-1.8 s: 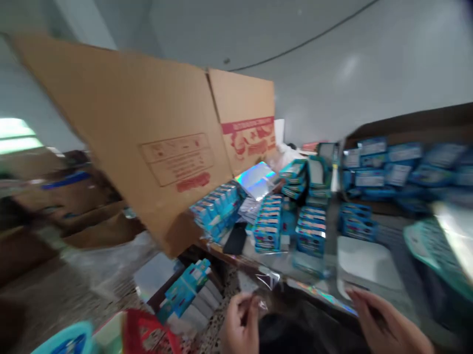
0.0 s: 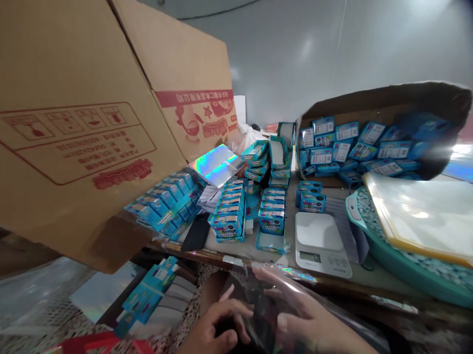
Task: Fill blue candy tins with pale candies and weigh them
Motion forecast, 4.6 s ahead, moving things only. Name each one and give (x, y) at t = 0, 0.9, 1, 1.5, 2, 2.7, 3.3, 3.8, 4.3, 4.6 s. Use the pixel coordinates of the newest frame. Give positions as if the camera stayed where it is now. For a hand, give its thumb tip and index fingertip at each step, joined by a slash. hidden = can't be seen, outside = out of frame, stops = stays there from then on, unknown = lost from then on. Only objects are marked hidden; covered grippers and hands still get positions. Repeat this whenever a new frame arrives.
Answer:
clear plastic bag: (277, 305) (275, 315) (271, 322) (269, 298) (291, 307) (283, 276) (288, 267) (296, 267) (290, 270) (288, 271)
display tray of blue candy boxes: (231, 207) (231, 207) (231, 207) (231, 207) (231, 207) (231, 207) (228, 210) (241, 212) stops
left hand: (235, 332)/(248, 333) (226, 298)/(228, 302) (218, 289)/(219, 287) (211, 289)/(216, 295) (230, 291)/(251, 265) unknown

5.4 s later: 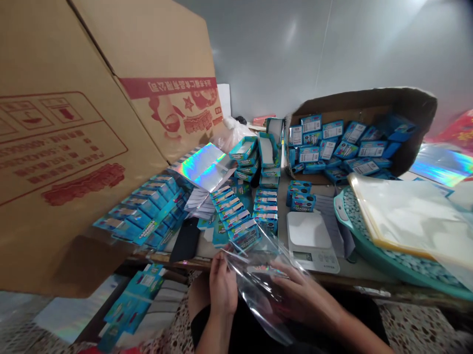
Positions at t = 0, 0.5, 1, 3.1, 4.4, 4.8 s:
clear plastic bag: (266, 283) (291, 289) (299, 283) (161, 276) (161, 352) outside
display tray of blue candy boxes: (234, 215) (234, 215) (234, 215) (212, 343) outside outside
left hand: (228, 253)/(227, 255) (226, 262)/(226, 265) (218, 243)/(221, 241) outside/(204, 341) outside outside
right hand: (283, 301)/(269, 281) (329, 304)/(318, 305) (294, 302)/(285, 250) (154, 316)/(134, 279) outside outside

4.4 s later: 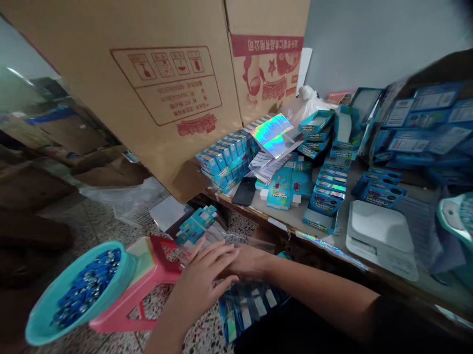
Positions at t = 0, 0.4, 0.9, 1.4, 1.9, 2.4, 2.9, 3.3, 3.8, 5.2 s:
clear plastic bag: (225, 251) (214, 250) (209, 264) (191, 265) (197, 279) (195, 294) (213, 304) (214, 299) (219, 279) (230, 250)
display tray of blue candy boxes: (253, 303) (253, 303) (256, 298) (271, 301) (281, 302) (287, 302) (286, 310) (286, 300) (285, 294) (287, 290)
left hand: (233, 278)/(236, 257) (213, 263)/(219, 266) (194, 261)/(196, 261) (173, 265)/(175, 263) (176, 279)/(177, 277) (178, 295)/(180, 296) (203, 306)/(208, 306) (234, 281)/(233, 271) (233, 272)/(233, 267) (240, 274)/(250, 271)
right hand: (224, 281)/(219, 274) (243, 272)/(232, 274) (268, 268)/(266, 248) (300, 294)/(284, 277) (311, 290)/(292, 279) (326, 283)/(297, 271) (322, 294)/(302, 278) (320, 294)/(300, 278) (315, 295)/(298, 279) (318, 298)/(303, 285)

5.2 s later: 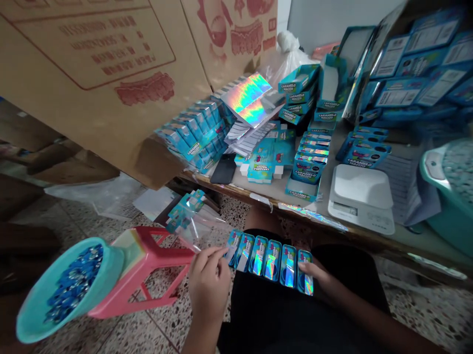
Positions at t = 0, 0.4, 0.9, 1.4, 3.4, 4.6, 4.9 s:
clear plastic bag: (205, 231) (203, 230) (201, 230) (202, 231) (227, 230) (202, 240) (204, 242)
display tray of blue candy boxes: (269, 260) (264, 254) (255, 264) (256, 258) (245, 259) (220, 267) (221, 269)
left hand: (218, 253)/(229, 248) (229, 250)/(236, 244) (235, 252)/(241, 249) (236, 242)/(237, 238) (223, 250)/(224, 243) (202, 259)/(202, 251) (195, 263)/(200, 258)
right hand: (298, 263)/(286, 252) (292, 271)/(278, 259) (276, 288)/(279, 256) (251, 238)/(241, 229) (246, 233)/(239, 223) (221, 236)/(216, 239) (227, 237)/(223, 243)

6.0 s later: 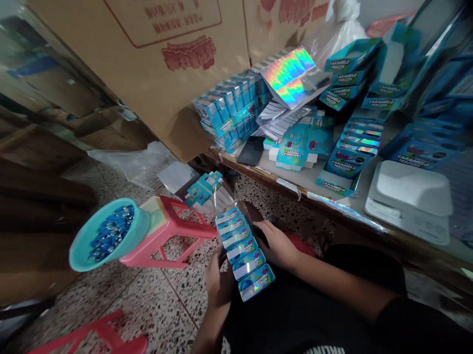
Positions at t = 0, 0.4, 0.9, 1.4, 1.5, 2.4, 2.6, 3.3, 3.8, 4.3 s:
clear plastic bag: (235, 231) (237, 247) (239, 254) (241, 233) (242, 231) (243, 229) (245, 229) (250, 227) (256, 225) (262, 222)
display tray of blue candy boxes: (245, 254) (245, 263) (242, 261) (243, 236) (243, 233) (244, 231) (246, 231) (251, 228) (257, 226) (263, 222)
left hand: (232, 256)/(227, 246) (231, 283)/(234, 279) (250, 304)/(239, 279) (247, 272)/(243, 263) (246, 271)/(242, 264) (231, 267)/(222, 253) (235, 261)/(225, 241) (234, 260)/(227, 240) (240, 265)/(230, 249) (240, 258)/(237, 257)
right hand: (257, 238)/(249, 230) (271, 259)/(259, 260) (281, 288)/(256, 254) (268, 267)/(259, 236) (267, 263)/(260, 235) (272, 259)/(261, 247) (274, 256)/(263, 246) (279, 255)/(270, 249) (279, 261)/(272, 258) (273, 258)/(274, 263)

